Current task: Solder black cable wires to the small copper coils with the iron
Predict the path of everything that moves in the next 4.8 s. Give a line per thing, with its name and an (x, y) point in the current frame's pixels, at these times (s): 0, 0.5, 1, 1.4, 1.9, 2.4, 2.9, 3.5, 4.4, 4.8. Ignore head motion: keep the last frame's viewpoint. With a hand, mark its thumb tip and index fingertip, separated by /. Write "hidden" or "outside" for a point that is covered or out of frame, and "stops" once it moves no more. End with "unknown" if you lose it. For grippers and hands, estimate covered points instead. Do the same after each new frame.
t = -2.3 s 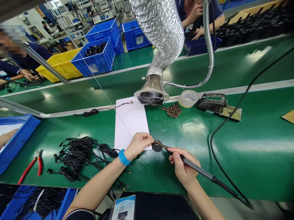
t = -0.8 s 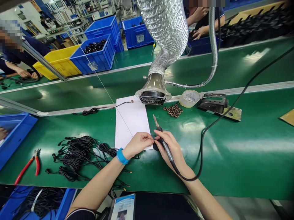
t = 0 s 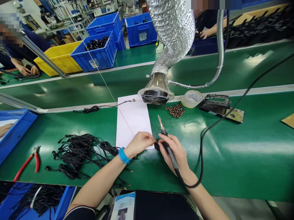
soldering iron: (171, 153) (196, 172) (193, 170) (197, 171) (196, 170) (194, 169) (197, 170) (193, 166) (167, 152) (169, 156)
thin silver solder wire: (113, 100) (113, 100) (112, 99) (113, 99) (113, 99) (113, 99) (113, 99) (112, 97) (112, 92) (111, 93)
right hand: (163, 144)/(159, 135) (181, 159)/(175, 155) (178, 159)/(172, 155) (183, 159)/(177, 154) (182, 158)/(176, 154) (179, 157)/(173, 153) (183, 158)/(177, 154) (179, 154)/(175, 148) (162, 145)/(157, 136) (163, 148)/(160, 139)

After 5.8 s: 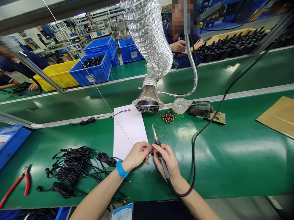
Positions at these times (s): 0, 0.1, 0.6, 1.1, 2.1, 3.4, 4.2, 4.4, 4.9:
soldering iron: (163, 160) (163, 160) (165, 159) (189, 181) (185, 183) (186, 182) (183, 173) (183, 173) (170, 163)
thin silver solder wire: (107, 105) (107, 105) (107, 106) (107, 105) (108, 105) (108, 105) (106, 102) (109, 102) (113, 109)
left hand: (155, 146)/(151, 153) (154, 146)/(152, 153) (155, 147)/(152, 153) (154, 148)/(152, 153) (154, 148)/(152, 153) (154, 148)/(152, 154) (156, 147)/(152, 152) (156, 150)/(152, 152) (158, 154)/(158, 150)
right hand: (157, 154)/(153, 144) (157, 154)/(154, 144) (158, 152)/(156, 144) (177, 170)/(173, 165) (173, 171)/(169, 166) (173, 169)/(170, 164) (172, 161)/(171, 155) (171, 160)/(170, 152) (166, 159)/(165, 145)

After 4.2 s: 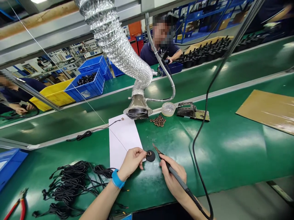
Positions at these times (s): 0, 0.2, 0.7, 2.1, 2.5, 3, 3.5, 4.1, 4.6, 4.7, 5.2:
soldering iron: (174, 172) (174, 172) (163, 165) (166, 159) (165, 159) (165, 160) (166, 157) stops
thin silver solder wire: (98, 116) (101, 115) (105, 121) (101, 116) (99, 118) (103, 118) stops
small copper coil: (149, 153) (149, 153) (150, 153) (155, 153) stops
left hand: (148, 151)/(146, 157) (149, 154)/(146, 157) (152, 158)/(152, 154) (150, 155)/(149, 157) (151, 158)/(149, 158) (151, 157)/(150, 156) (150, 158)/(150, 160) (149, 155)/(149, 159) (148, 155)/(148, 160) (149, 156)/(148, 159) (149, 158)/(148, 158)
right hand: (164, 163)/(161, 157) (163, 162)/(160, 154) (159, 162)/(156, 148) (156, 156)/(153, 149) (154, 156)/(153, 147) (154, 156)/(153, 148) (154, 154)/(154, 144) (153, 155)/(153, 144) (153, 155)/(154, 144) (153, 154)/(154, 143) (152, 156)/(153, 144)

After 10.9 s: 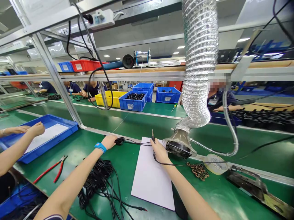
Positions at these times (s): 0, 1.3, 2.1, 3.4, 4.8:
soldering iron: (154, 150) (154, 148) (237, 203) (247, 207) (252, 212)
thin silver solder wire: (120, 124) hidden (162, 131) (162, 132) (162, 135)
small copper coil: hidden hidden hidden (195, 176) (188, 209)
right hand: (158, 149)/(151, 142) (155, 151)/(152, 144) (232, 190)/(226, 182) (238, 192)/(232, 185) (240, 194)/(236, 188)

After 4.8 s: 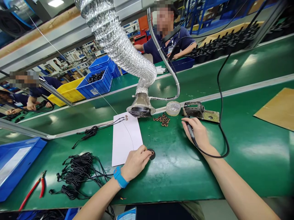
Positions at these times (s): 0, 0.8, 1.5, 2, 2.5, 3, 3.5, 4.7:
thin silver solder wire: (113, 109) (110, 110) (106, 113) (109, 113) (110, 112) (100, 116) (101, 116) (95, 108)
left hand: (148, 156)/(151, 155) (153, 152)/(154, 153) (149, 150)/(148, 154) (153, 151)/(153, 152) (151, 159)/(153, 161) (148, 157)/(149, 160) (150, 153)/(149, 158) (124, 159)/(128, 164)

